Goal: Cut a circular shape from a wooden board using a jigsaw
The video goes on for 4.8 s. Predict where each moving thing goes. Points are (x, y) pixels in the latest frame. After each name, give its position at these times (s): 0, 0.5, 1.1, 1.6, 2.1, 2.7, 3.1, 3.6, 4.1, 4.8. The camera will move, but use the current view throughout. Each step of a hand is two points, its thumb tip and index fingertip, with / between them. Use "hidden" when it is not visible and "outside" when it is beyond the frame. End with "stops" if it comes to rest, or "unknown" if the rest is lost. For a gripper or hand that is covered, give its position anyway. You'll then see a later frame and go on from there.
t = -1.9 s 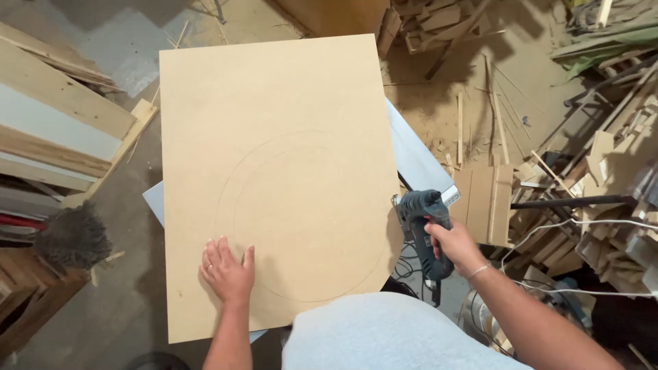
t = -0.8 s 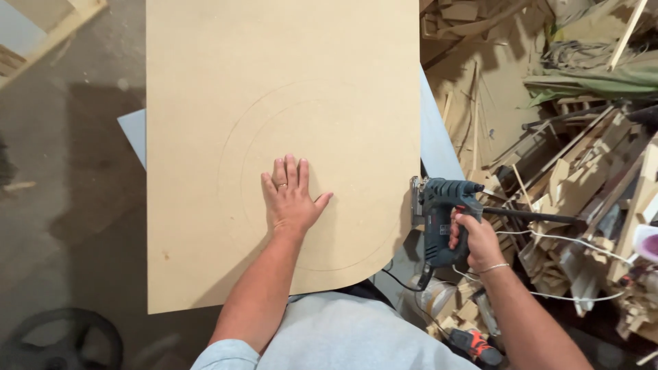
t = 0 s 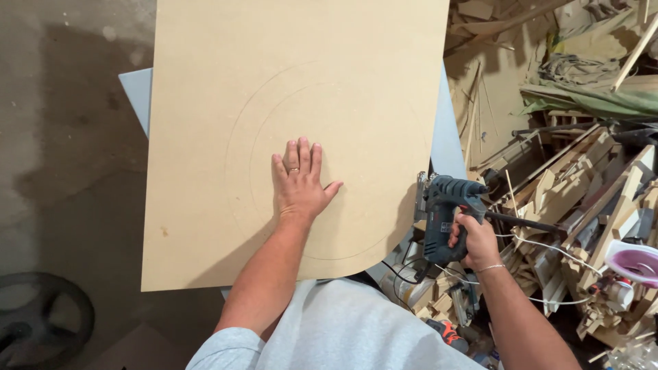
dark teal corded jigsaw: (447, 214) (448, 211) (446, 219) (446, 215) (447, 212) (447, 208) (448, 204) (450, 200) (451, 196) (452, 191)
right hand: (457, 215)/(455, 221) (460, 212)/(458, 223) (456, 222)/(456, 232) (457, 217)/(455, 226) (458, 215)/(456, 222) (459, 210)/(457, 217) (460, 205)/(458, 214) (461, 200)/(460, 209) (461, 195)/(463, 209) (461, 189)/(462, 207)

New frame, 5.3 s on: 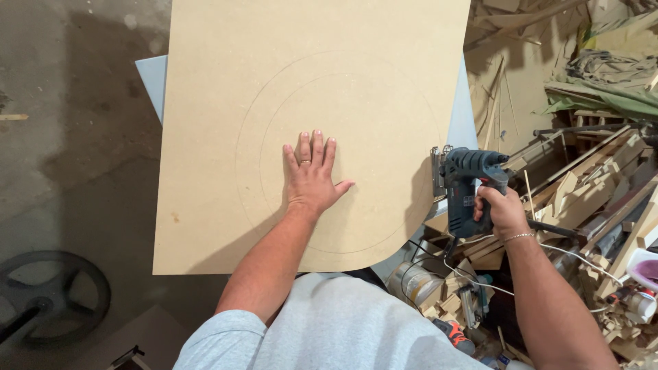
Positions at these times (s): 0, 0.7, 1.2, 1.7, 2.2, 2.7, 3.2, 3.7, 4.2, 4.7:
wooden board with penciled circles: (309, 101) (310, 102) (306, 100) (306, 101) (302, 121) (310, 116) stops
dark teal corded jigsaw: (467, 187) (468, 185) (467, 183) (467, 185) (459, 213) (458, 217) (459, 214) (459, 213) stops
left hand: (353, 186)/(332, 142) (353, 186)/(336, 145) (188, 155)/(148, 148) (176, 147)/(163, 164) (166, 164)/(149, 189) (199, 123)/(144, 121) (209, 134)/(154, 123) stops
right hand: (478, 188)/(479, 200) (479, 184)/(481, 196) (476, 182)/(478, 194) (475, 183)/(477, 199) (468, 221)/(470, 223) (468, 223)/(469, 230) (469, 217)/(470, 232) (469, 215)/(470, 230) (470, 212)/(471, 226) (470, 209)/(471, 224)

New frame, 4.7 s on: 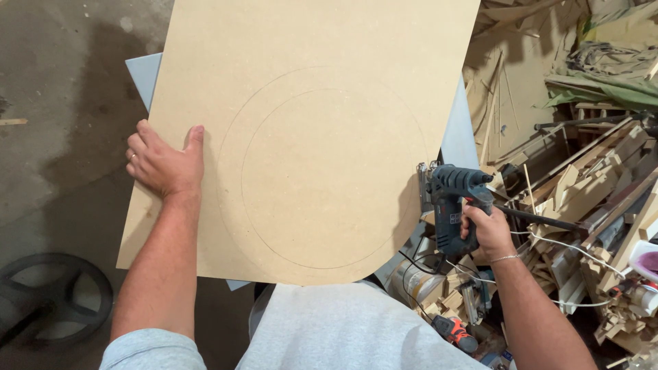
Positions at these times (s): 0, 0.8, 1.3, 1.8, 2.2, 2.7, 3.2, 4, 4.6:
dark teal corded jigsaw: (453, 205) (454, 202) (454, 199) (455, 197) (454, 196) (455, 194) (455, 192) (456, 188) (456, 186)
right hand: (464, 205)/(465, 220) (464, 202)/(466, 216) (464, 198)/(466, 214) (464, 197)/(466, 211) (464, 196)/(466, 209) (464, 195)/(467, 210) (465, 191)/(467, 208) (465, 187)/(467, 206) (464, 186)/(467, 200)

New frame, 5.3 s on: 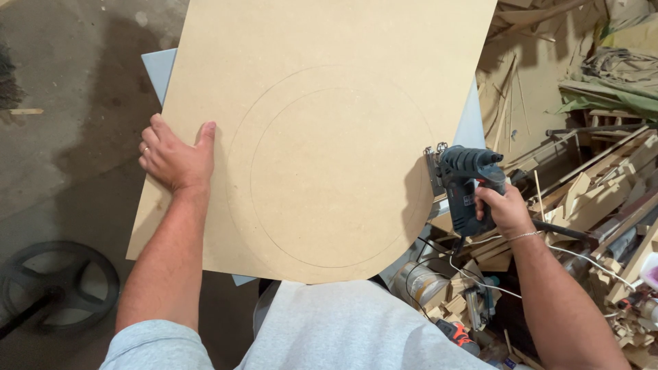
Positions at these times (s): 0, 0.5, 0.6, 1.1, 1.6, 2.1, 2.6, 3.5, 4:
wooden board with penciled circles: (317, 113) (317, 113) (318, 111) (325, 107) (331, 117) (338, 122) stops
dark teal corded jigsaw: (466, 187) (465, 187) (466, 189) (464, 195) (461, 218) (459, 227) (459, 225) (460, 221) (462, 219)
left hand: (214, 130)/(157, 118) (216, 127)/(158, 113) (218, 123)/(159, 108) (221, 111)/(167, 88) (230, 116)/(181, 84) (261, 126)/(208, 99) (269, 136)/(220, 98) stops
right hand: (475, 187)/(477, 201) (473, 188)/(477, 203) (473, 190)/(476, 205) (472, 195)/(474, 212) (469, 220)/(469, 236) (468, 230)/(469, 245) (469, 227)/(470, 243) (470, 223)/(470, 236) (471, 221)/(472, 236)

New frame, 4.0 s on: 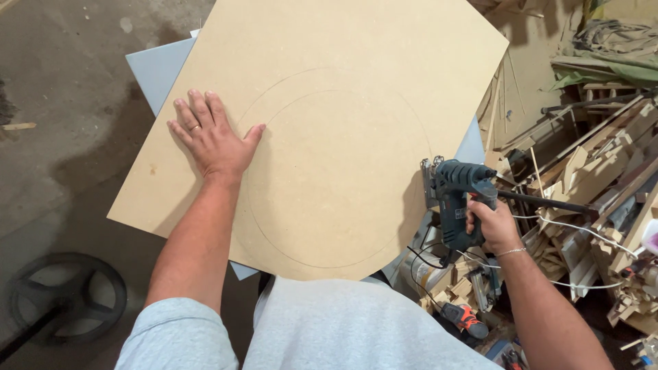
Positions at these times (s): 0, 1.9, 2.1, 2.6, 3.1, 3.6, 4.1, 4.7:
wooden board with penciled circles: (329, 111) (347, 112) (361, 103) (331, 111) (326, 105) stops
dark teal corded jigsaw: (459, 199) hidden (455, 158) (460, 197) (460, 194) (459, 190) stops
left hand: (261, 130)/(210, 95) (294, 177)/(259, 143) (308, 174)/(271, 142) (306, 180)/(271, 145) (306, 181)/(267, 144) (306, 184)/(271, 144) stops

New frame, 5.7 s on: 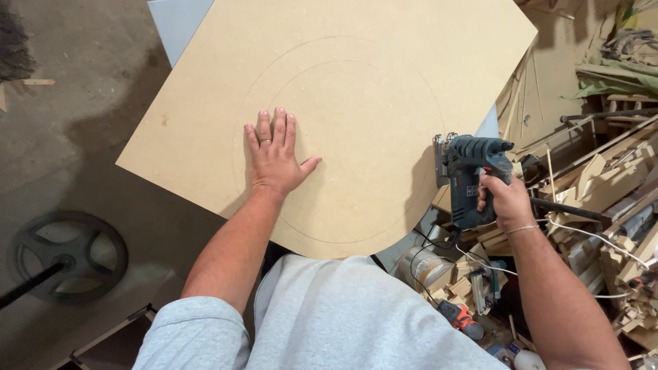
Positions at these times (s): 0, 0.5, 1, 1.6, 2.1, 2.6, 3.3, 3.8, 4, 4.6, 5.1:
dark teal corded jigsaw: (472, 176) (472, 175) (472, 173) (473, 172) (473, 171) (474, 170) (474, 167) stops
right hand: (481, 175)/(483, 189) (481, 174)/(483, 189) (481, 172)/(483, 189) (482, 171)/(484, 184) (483, 170)/(485, 183) (484, 169)/(486, 180) (485, 168)/(486, 177) (485, 166)/(487, 174) stops

